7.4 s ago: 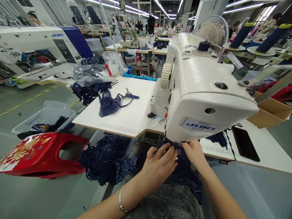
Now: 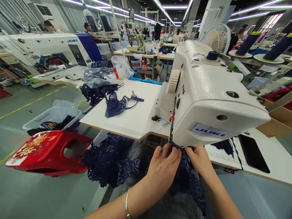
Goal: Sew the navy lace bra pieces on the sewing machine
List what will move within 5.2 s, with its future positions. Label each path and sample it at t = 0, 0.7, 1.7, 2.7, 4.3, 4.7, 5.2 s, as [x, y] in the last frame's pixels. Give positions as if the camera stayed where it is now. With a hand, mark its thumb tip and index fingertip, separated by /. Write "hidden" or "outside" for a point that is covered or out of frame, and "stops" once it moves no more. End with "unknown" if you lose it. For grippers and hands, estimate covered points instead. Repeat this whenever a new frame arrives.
navy lace bra: [186, 173] [187, 175] [186, 174] [184, 170] [182, 169] [185, 150] [193, 154]
left hand: [174, 158]/[179, 151] [176, 158]/[180, 150] [184, 165]/[180, 150] [174, 166]/[180, 154] [164, 161]/[178, 152] unknown
right hand: [185, 142]/[184, 143] [185, 144]/[187, 151] [183, 143]/[180, 146] [185, 147]/[187, 148] [183, 142]/[181, 140] [188, 140]/[187, 143] [192, 142]/[194, 149]

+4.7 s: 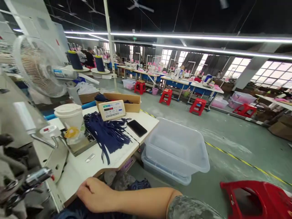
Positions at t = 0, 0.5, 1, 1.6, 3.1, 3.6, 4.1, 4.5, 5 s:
navy lace bra: [80, 212] [93, 200] outside outside outside outside outside outside outside
navy bra strap: hidden hidden hidden [106, 149] outside outside outside outside outside
right hand: [75, 196]/[77, 201] [78, 194]/[93, 191] outside [107, 149]/[109, 147] outside/[58, 217] outside/[56, 218] outside/[58, 216] outside outside

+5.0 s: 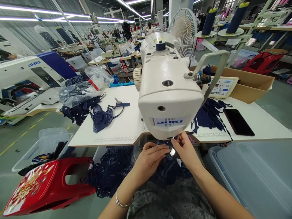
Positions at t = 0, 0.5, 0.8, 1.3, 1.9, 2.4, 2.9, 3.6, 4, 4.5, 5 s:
navy lace bra: [170, 168] [172, 169] [176, 168] [179, 167] [181, 167] [179, 170] [181, 170] [182, 167] [181, 170] [180, 171] [185, 191]
left hand: [163, 154]/[171, 149] [163, 157]/[172, 154] [166, 156]/[171, 149] [167, 154]/[171, 145] [169, 154]/[172, 145] [174, 157]/[169, 145] [175, 158]/[172, 145] [175, 155]/[172, 143] [175, 156]/[171, 144] [175, 157]/[173, 144] [179, 176]/[176, 177]
right hand: [172, 138]/[172, 135] [172, 139]/[172, 135] [171, 132]/[170, 130] [169, 129]/[164, 125] [167, 127]/[168, 125] [169, 131]/[165, 130] [169, 133]/[167, 132] [168, 133]/[166, 134] [171, 135]/[169, 136] [172, 133]/[171, 133] [182, 170]/[182, 177]

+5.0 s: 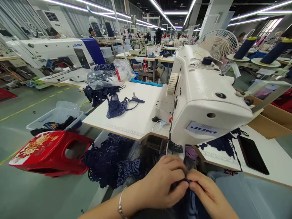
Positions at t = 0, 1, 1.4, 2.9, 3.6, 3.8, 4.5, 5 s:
navy lace bra: [189, 201] [186, 173] [186, 172] [177, 165] [175, 162] [171, 154] [180, 157] [179, 154]
navy bra strap: hidden hidden hidden hidden [162, 178] [163, 177] [160, 185] hidden
left hand: [186, 184]/[181, 184] [180, 163]/[183, 152] [181, 163]/[183, 152] [150, 159]/[161, 150] [146, 155]/[158, 147] [145, 148]/[155, 139] [169, 160]/[176, 155] [167, 158]/[178, 153]
right hand: [189, 179]/[187, 186] [185, 147]/[186, 147] [184, 147]/[185, 146] [193, 163]/[196, 168] [196, 164]/[200, 168] [192, 153]/[192, 153] [185, 150]/[183, 147] [185, 146]/[183, 154]

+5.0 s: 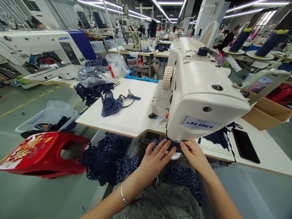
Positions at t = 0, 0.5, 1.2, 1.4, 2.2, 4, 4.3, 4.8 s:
navy lace bra: [176, 150] [176, 149] [176, 149] [176, 149] [177, 149] hidden [173, 175] [173, 182]
navy bra strap: hidden hidden hidden hidden hidden [145, 162] [172, 158] [172, 158]
left hand: [164, 154]/[175, 149] [166, 156]/[175, 149] [166, 156]/[175, 149] [165, 156]/[173, 148] [165, 156]/[175, 149] [129, 136]/[133, 139] [170, 158]/[171, 161] [170, 169]/[174, 163]
right hand: [181, 142]/[180, 149] [181, 142]/[179, 148] [181, 142]/[178, 147] [180, 142]/[179, 149] [183, 141]/[182, 141] unknown

